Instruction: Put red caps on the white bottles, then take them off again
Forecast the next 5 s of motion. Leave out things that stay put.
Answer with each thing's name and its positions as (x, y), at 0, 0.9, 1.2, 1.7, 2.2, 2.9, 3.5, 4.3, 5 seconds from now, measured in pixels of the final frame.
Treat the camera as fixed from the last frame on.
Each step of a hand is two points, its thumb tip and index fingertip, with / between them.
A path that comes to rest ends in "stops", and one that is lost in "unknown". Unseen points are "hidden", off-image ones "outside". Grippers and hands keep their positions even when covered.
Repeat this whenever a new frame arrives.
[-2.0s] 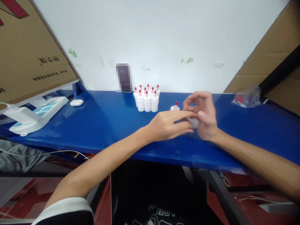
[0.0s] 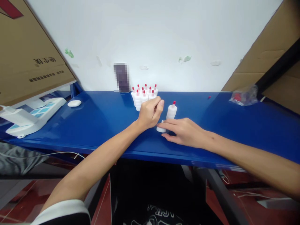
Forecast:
white bottle-shaped stack of nozzle lids: (172, 112) (172, 112) (172, 112) (172, 112) (172, 112) (171, 111) (171, 111) (159, 100) (157, 100)
white nozzle lid: (161, 128) (172, 118) (173, 117) (171, 118) (177, 114) (182, 98) (173, 105) (160, 94) (158, 93)
small red cap: hidden hidden hidden hidden (174, 105) (182, 91) (174, 99) (159, 89) (157, 89)
left hand: (164, 101)/(156, 111) (167, 98)/(163, 111) (171, 100)/(162, 114) (175, 103)/(167, 117) (170, 98)/(161, 118) (177, 125)/(175, 126) (175, 123)/(176, 119) (166, 113)/(162, 104) (165, 114)/(163, 112)
right hand: (164, 134)/(157, 129) (171, 117)/(171, 116) (172, 116)/(173, 115) (170, 120)/(169, 109) (176, 114)/(170, 104) (183, 101)/(177, 94) (180, 106)/(170, 101) (176, 109)/(173, 112) (174, 118)/(171, 117)

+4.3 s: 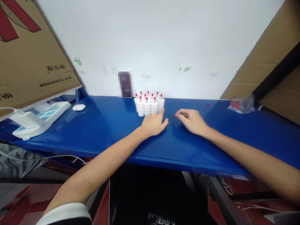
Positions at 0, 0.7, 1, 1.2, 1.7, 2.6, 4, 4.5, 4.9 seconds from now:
white bottle-shaped stack of nozzle lids: (160, 106) (159, 106) (159, 106) (159, 106) (159, 106) (162, 110) (158, 121) (159, 123) (155, 123)
white nozzle lid: (161, 100) (160, 100) (160, 100) (160, 100) (160, 100) (164, 104) (161, 119) (161, 121) (157, 122)
small red cap: (161, 96) (159, 96) (159, 96) (159, 96) (159, 96) (165, 99) (166, 116) (168, 117) (169, 117)
left hand: (167, 119)/(163, 110) (167, 120)/(164, 118) (165, 119)/(165, 119) (166, 120)/(167, 119) (167, 125)/(170, 125) (158, 114)/(159, 118) (164, 125)/(164, 123) (166, 127)/(164, 125) (158, 127)/(161, 125)
right hand: (177, 115)/(174, 118) (175, 124)/(172, 123) (178, 118)/(170, 119) (186, 115)/(176, 115) (166, 102)/(161, 98) (163, 106)/(162, 104) (163, 118)/(169, 120) (164, 116)/(172, 123) (160, 116)/(168, 124)

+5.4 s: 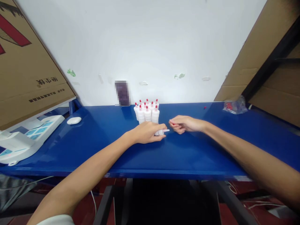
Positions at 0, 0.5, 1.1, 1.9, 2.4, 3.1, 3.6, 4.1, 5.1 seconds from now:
white nozzle lid: (162, 132) (162, 131) (163, 125) (175, 115) stops
white nozzle lid: hidden hidden hidden (159, 129) (158, 130) (161, 132) (160, 130) (159, 128) (175, 115)
small red cap: hidden hidden hidden hidden hidden (175, 125) hidden hidden (173, 131)
left hand: (164, 137)/(163, 133) (165, 136)/(164, 131) (166, 132)/(166, 120) (161, 132)/(161, 133) (161, 133)/(164, 134) (162, 134)/(162, 135) (168, 135)/(166, 128) (168, 132)/(167, 115) (164, 135)/(167, 137)
right hand: (168, 121)/(179, 126) (166, 123)/(178, 129) (167, 122)/(172, 127) (161, 128)/(170, 134) (161, 130)/(171, 134) (176, 128)/(178, 129) (166, 126)/(177, 130) (164, 127)/(171, 131) (178, 109)/(179, 113)

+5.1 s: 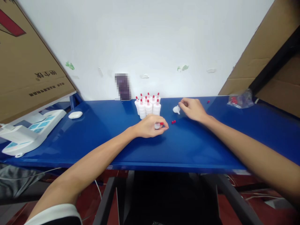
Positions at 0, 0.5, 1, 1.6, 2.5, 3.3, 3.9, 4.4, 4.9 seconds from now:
white nozzle lid: (177, 109) (177, 121) (177, 121) (180, 104) (174, 108) stops
white nozzle lid: (158, 126) (158, 126) (157, 125) (157, 123) (162, 124) (161, 125) (163, 128) (163, 127) (167, 124)
small red cap: (162, 124) (161, 125) (162, 123) (160, 120) (170, 121) (173, 122) stops
left hand: (166, 129)/(168, 131) (162, 129)/(162, 131) (162, 127)/(158, 129) (156, 129)/(158, 126) (167, 128)/(167, 122) (165, 128)/(162, 127) (168, 133)/(163, 132) (168, 132)/(165, 131) (172, 132)/(170, 126)
right hand: (180, 103)/(181, 108) (175, 115)/(180, 117) (178, 123)/(183, 123) (179, 102)/(179, 103) (174, 111)/(176, 114) (172, 113)/(180, 118) (181, 126)/(177, 124) (176, 127)/(180, 127) (171, 125)/(177, 126)

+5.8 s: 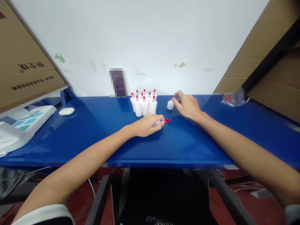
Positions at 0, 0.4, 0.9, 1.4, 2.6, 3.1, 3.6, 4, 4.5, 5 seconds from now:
white nozzle lid: (159, 122) (158, 117) (160, 124) (159, 124) (175, 99) (172, 99) stops
small red cap: (165, 122) (165, 114) (168, 116) (171, 118) (168, 119) stops
small red cap: hidden hidden hidden hidden (162, 118) (164, 122) (162, 120) (166, 119) (171, 118) (169, 119)
left hand: (165, 124)/(164, 127) (165, 122)/(164, 121) (165, 128)/(165, 126) (164, 127)/(163, 126) (162, 121)/(166, 113) (166, 124)/(163, 129) (163, 125)/(161, 124) (161, 124)/(164, 125) stops
right hand: (174, 99)/(174, 99) (161, 120)/(167, 122) (171, 115)/(174, 116) (174, 120)/(173, 120) (179, 99)/(181, 104) (175, 98)/(176, 102) (163, 122)/(168, 123) (164, 115)/(171, 123) (173, 120)/(174, 120) (173, 120)/(173, 121)

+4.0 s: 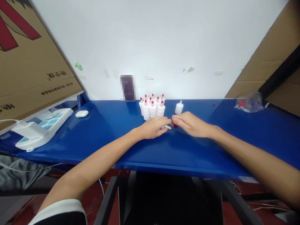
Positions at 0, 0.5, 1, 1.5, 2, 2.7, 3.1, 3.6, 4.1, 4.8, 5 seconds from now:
white bottle-shaped stack of nozzle lids: (165, 127) (165, 129) (164, 129) (165, 121) (183, 99) (180, 103) (175, 101) stops
white bottle-shaped stack of nozzle lids: (161, 110) (161, 110) (161, 110) (161, 110) (161, 112) (165, 122) (168, 122) (164, 123) stops
small red cap: (162, 102) (162, 102) (162, 102) (162, 102) (163, 102) (168, 111) (173, 113) (172, 118) (176, 120) (180, 122) (180, 122)
left hand: (168, 128)/(171, 129) (168, 131)/(170, 132) (168, 131)/(170, 131) (171, 125)/(171, 104) (163, 113)/(163, 105) (171, 120)/(167, 116) (173, 121)/(175, 117) (172, 126)/(170, 125) (169, 125)/(173, 120) (170, 127)/(175, 118) (170, 128)/(175, 119)
right hand: (172, 120)/(179, 127) (181, 124)/(182, 125) (181, 124)/(181, 125) (170, 120)/(172, 124) (188, 99)/(189, 104) (181, 106)/(180, 111) (178, 108)/(181, 109) (167, 121)/(177, 123) (174, 109)/(181, 119) (180, 122)/(180, 122) (183, 124)/(181, 123)

